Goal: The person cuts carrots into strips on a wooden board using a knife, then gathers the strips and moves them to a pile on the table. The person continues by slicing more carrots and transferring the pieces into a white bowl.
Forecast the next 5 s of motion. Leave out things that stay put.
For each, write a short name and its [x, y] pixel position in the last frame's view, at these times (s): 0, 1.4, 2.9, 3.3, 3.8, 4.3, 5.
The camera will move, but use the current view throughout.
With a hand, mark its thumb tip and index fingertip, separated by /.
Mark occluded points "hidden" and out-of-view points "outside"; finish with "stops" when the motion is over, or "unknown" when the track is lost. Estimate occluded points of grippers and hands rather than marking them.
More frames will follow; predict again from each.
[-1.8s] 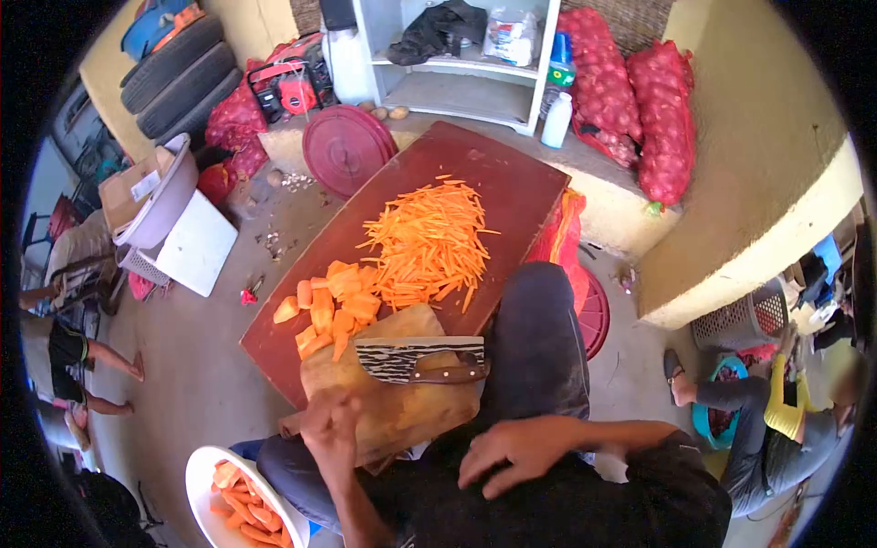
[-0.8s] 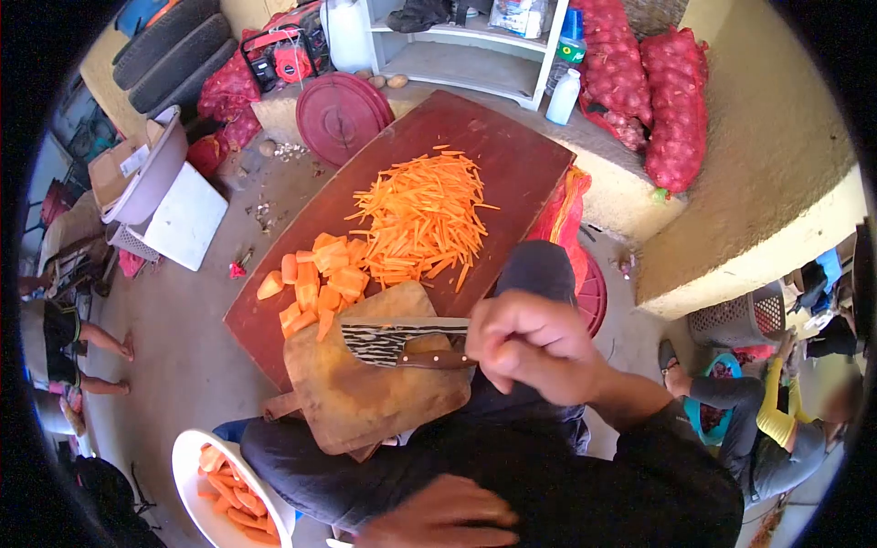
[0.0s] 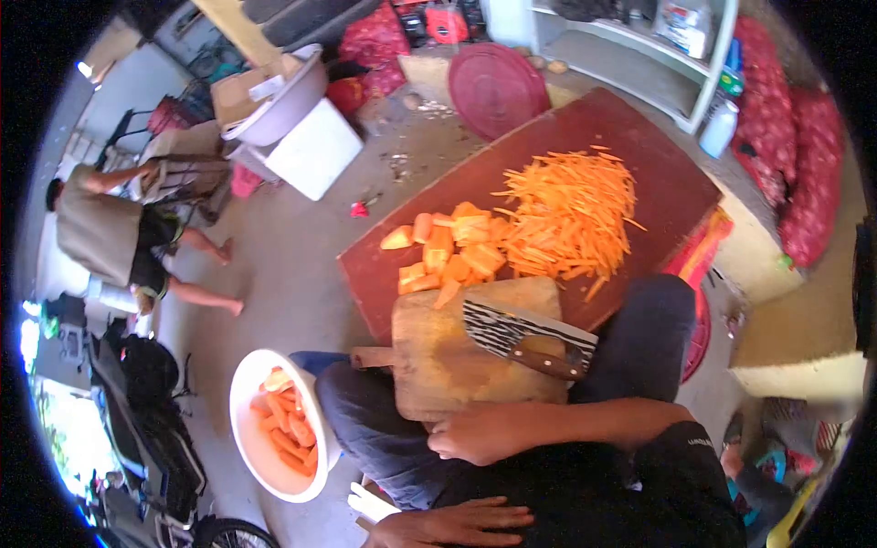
left hand: outside/[519, 538] [454, 461]/[448, 425] [443, 513]/[446, 515] [449, 514]/[452, 516] [450, 515]/[454, 517] [453, 519]/[456, 521] [459, 522]/[462, 524]
right hand: [446, 460]/[452, 450] [470, 516]/[454, 506] [461, 476]/[468, 465] [464, 476]/[471, 468] stops

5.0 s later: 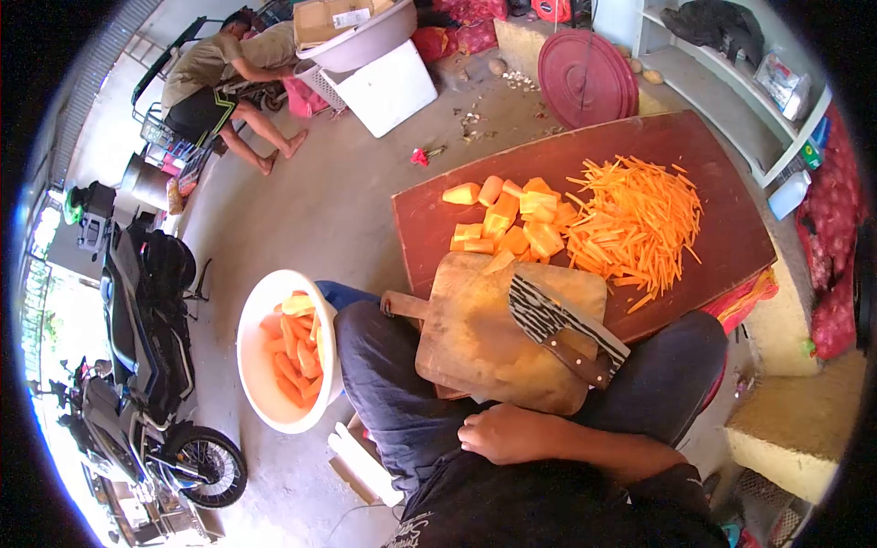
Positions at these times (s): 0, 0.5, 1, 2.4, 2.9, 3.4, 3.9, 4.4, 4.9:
stack of carrot slices: hidden hidden hidden hidden hidden [540, 233] [559, 226] [507, 309] [492, 310]
left hand: [434, 491]/[436, 494] [438, 496]/[439, 498] [433, 499]/[435, 502] [366, 519]/[361, 509] [487, 377]/[496, 365] [476, 291]/[475, 285] [481, 304]/[480, 294] [467, 295]/[464, 289] [493, 330]/[487, 296]
right hand: [467, 450]/[477, 442] [470, 452]/[479, 444] [471, 447]/[479, 439] [490, 432]/[490, 431] [552, 275]/[556, 263] [536, 247]/[551, 228] [550, 237]/[561, 201] [505, 319]/[504, 296] [562, 355]/[572, 319]

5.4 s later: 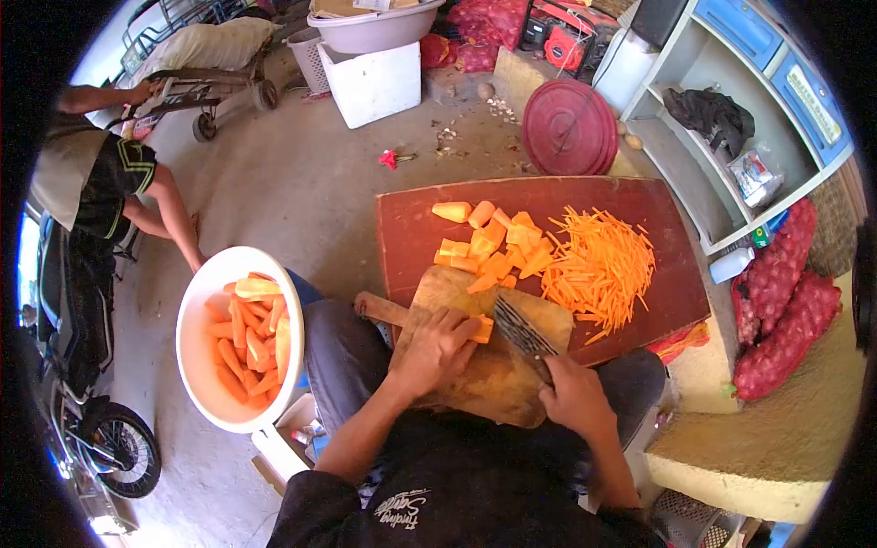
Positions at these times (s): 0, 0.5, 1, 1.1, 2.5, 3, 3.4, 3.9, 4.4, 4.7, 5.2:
cleaver with patterned blade and wooden handle: [529, 342] [527, 347] [520, 356] [520, 355] [519, 357] [514, 358] [518, 358] [512, 372] [512, 371] [507, 362] [504, 365]
stack of carrot slices: [480, 329] [486, 333] [490, 343] [490, 342] [490, 342] [489, 346] [489, 341] [489, 340] [493, 334] stops
left hand: [468, 346]/[476, 325] [468, 333]/[472, 317] [481, 351]/[483, 327] [481, 353]/[482, 327] [485, 364]/[487, 334] [488, 367]/[491, 334] [488, 362]/[488, 340] [484, 366]/[490, 351] [479, 364]/[487, 349] stops
right hand: [546, 386]/[547, 362] [542, 380]/[544, 356] [539, 387]/[539, 363] [539, 386]/[539, 362] [536, 389]/[536, 365] [528, 391]/[528, 368] [534, 394]/[535, 372] [525, 409]/[530, 381] [522, 403]/[527, 380] [517, 392]/[521, 370] [515, 398]/[518, 379]

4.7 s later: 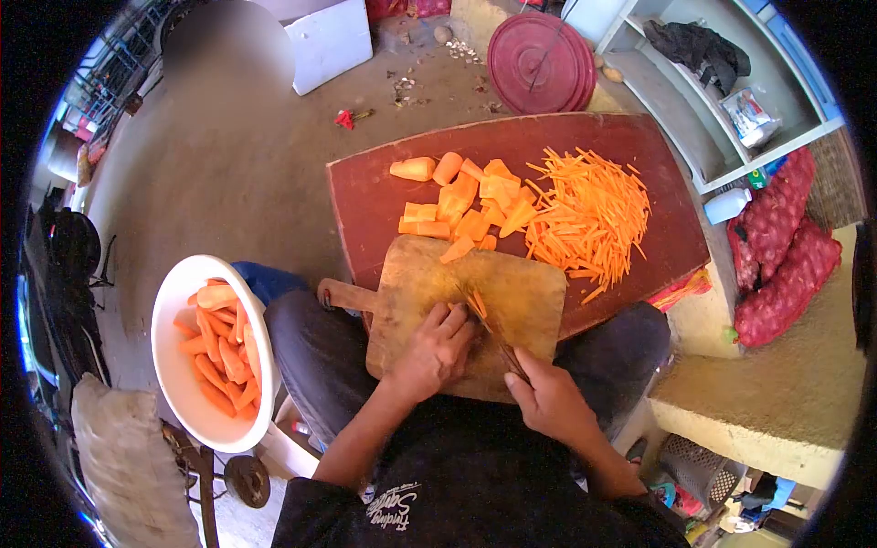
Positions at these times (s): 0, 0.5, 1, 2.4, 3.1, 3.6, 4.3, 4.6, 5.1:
cleaver with patterned blade and wooden handle: [496, 337] [491, 339] [472, 319] [467, 313] [483, 328] [469, 320] [470, 324] [478, 335] [468, 325]
left hand: [465, 344]/[473, 327] [462, 347]/[472, 328] [456, 348]/[469, 328] [456, 347]/[470, 327] [451, 351]/[465, 329] stops
right hand: [510, 377]/[512, 350] [508, 383]/[510, 359] [491, 363]/[494, 340] [489, 352]/[487, 327] [500, 369]/[502, 345] [490, 362]/[491, 338] [488, 363]/[488, 340] [496, 372]/[494, 354] [489, 367]/[487, 346]

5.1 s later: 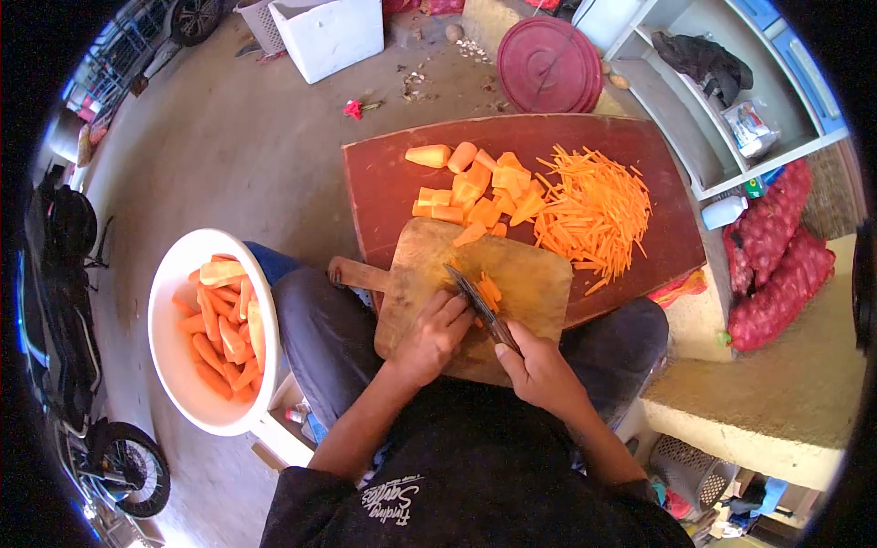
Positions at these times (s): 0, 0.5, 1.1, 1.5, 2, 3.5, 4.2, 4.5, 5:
cleaver with patterned blade and wooden handle: [481, 306] [488, 311] [486, 315] [482, 313] [503, 302] [594, 241] [600, 237] [614, 231] [621, 231]
left hand: [460, 332]/[472, 313] [456, 334]/[469, 312] [458, 334]/[468, 310] [458, 332]/[467, 313] [453, 330]/[464, 309] [492, 267]/[491, 254] [575, 200]/[582, 192] [571, 203]/[572, 201] [560, 189]/[575, 180]
right hand: [501, 347]/[498, 328] [507, 356]/[506, 336] [506, 354]/[503, 339] [502, 353]/[500, 336] [518, 337]/[512, 328] [612, 243]/[595, 239] [631, 241]/[603, 236] [640, 238]/[616, 231] [639, 237]/[621, 231]

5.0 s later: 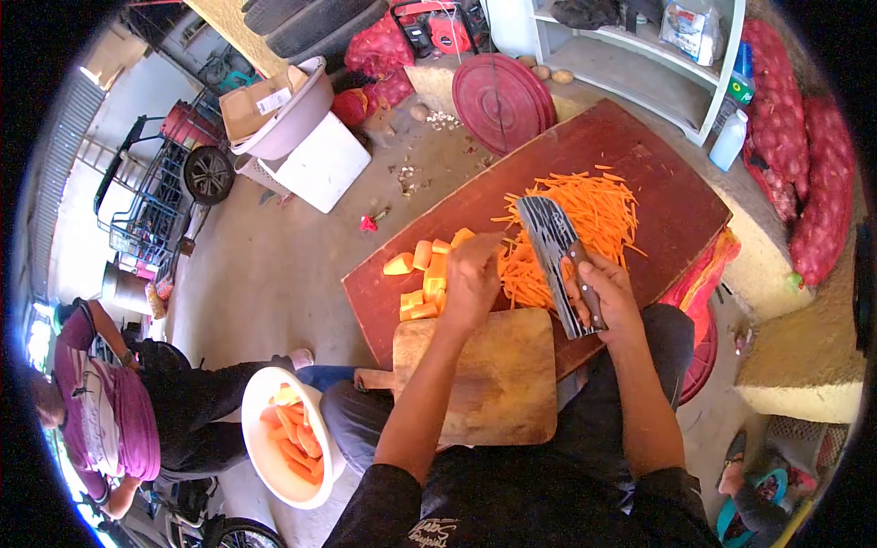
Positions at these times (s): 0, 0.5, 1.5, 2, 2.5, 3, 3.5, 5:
cleaver with patterned blade and wooden handle: [560, 264] [553, 270] [489, 350] [487, 398] [478, 410] [474, 406] [472, 406] [449, 384]
stack of carrot slices: hidden hidden [455, 359] [456, 382] [457, 381] [457, 377] stops
left hand: [491, 252]/[501, 235] [455, 269]/[462, 251] [453, 383]/[440, 356] [453, 399]/[452, 383] stops
right hand: [582, 260]/[565, 262] [570, 265]/[557, 272] [513, 377]/[509, 369] [505, 436]/[508, 423] [494, 447]/[496, 425] [493, 453]/[498, 426] [489, 443]/[493, 420] [466, 416]/[467, 400]

